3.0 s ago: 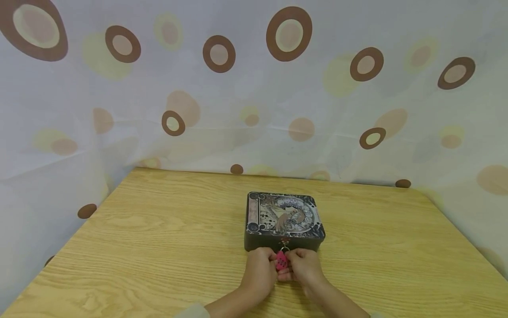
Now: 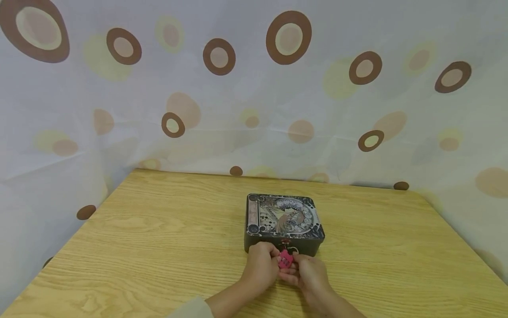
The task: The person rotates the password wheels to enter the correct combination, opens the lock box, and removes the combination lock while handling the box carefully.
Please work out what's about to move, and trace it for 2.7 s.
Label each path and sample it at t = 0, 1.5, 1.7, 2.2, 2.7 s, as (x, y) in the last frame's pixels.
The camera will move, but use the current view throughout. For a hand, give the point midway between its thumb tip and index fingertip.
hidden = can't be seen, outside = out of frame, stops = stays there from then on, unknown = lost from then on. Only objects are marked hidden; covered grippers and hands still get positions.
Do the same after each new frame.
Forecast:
pink combination padlock: (286, 259) (305, 270) (308, 271) (319, 268) (330, 265)
left hand: (284, 255) (303, 266) (305, 267) (315, 265) (328, 262)
right hand: (295, 252) (310, 265) (313, 264) (327, 259) (338, 256)

